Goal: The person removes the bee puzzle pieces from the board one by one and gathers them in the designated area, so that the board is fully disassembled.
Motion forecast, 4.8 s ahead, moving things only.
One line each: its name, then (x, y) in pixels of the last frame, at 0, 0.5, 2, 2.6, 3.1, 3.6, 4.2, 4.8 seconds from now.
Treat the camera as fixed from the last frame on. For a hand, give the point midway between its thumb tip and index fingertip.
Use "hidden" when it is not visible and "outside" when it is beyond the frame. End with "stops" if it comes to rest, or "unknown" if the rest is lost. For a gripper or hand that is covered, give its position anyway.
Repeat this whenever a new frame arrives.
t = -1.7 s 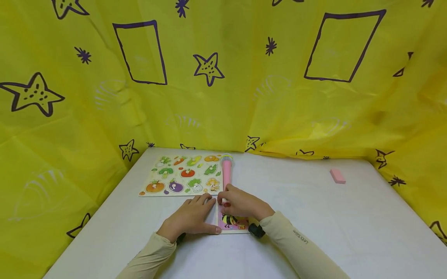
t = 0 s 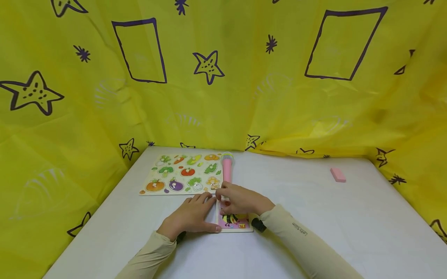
pink corner jigsaw piece: hidden (224, 202) (223, 204) (228, 202) (237, 199) (280, 192) (316, 195) (318, 195)
right hand: (223, 209) (224, 207) (227, 202) (232, 200) (242, 197) (284, 190) (320, 192) (322, 192)

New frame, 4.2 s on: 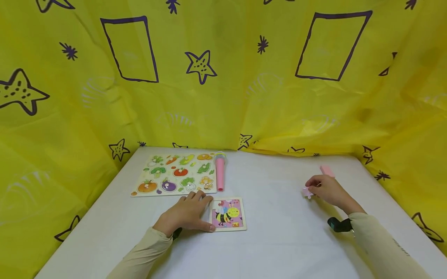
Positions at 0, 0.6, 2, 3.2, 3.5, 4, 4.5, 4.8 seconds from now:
right hand: (311, 189) (312, 190) (314, 192) (279, 181) (247, 187) (223, 205) (224, 208) (224, 209)

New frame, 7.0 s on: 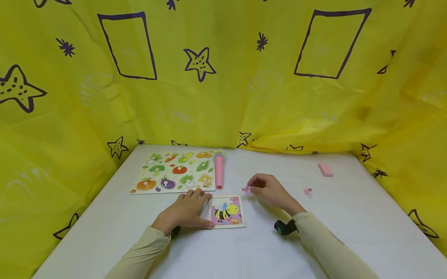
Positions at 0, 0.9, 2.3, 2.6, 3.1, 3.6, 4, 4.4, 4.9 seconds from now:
pink and red edge jigsaw piece: (247, 190) (322, 190) stops
right hand: (253, 188) (327, 188) (318, 187) (301, 184) (253, 190) (226, 205) (232, 208) stops

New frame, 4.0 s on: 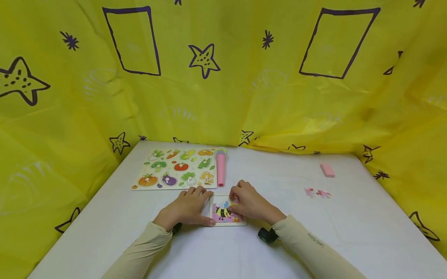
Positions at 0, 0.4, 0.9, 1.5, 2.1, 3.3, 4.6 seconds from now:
pink and yellow corner jigsaw piece: (236, 199) (236, 199) (236, 199) (237, 198) (236, 197) (243, 192) (336, 184)
right hand: (233, 207) (234, 207) (234, 207) (236, 204) (237, 200) (247, 190) (341, 181)

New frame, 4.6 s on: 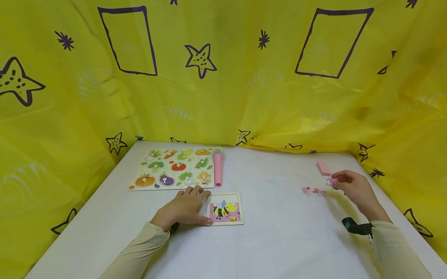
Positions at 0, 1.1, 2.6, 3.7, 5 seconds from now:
pink and yellow corner jigsaw piece: (332, 182) (333, 191) stops
right hand: (337, 180) (338, 188) (338, 190) (236, 193) (219, 211)

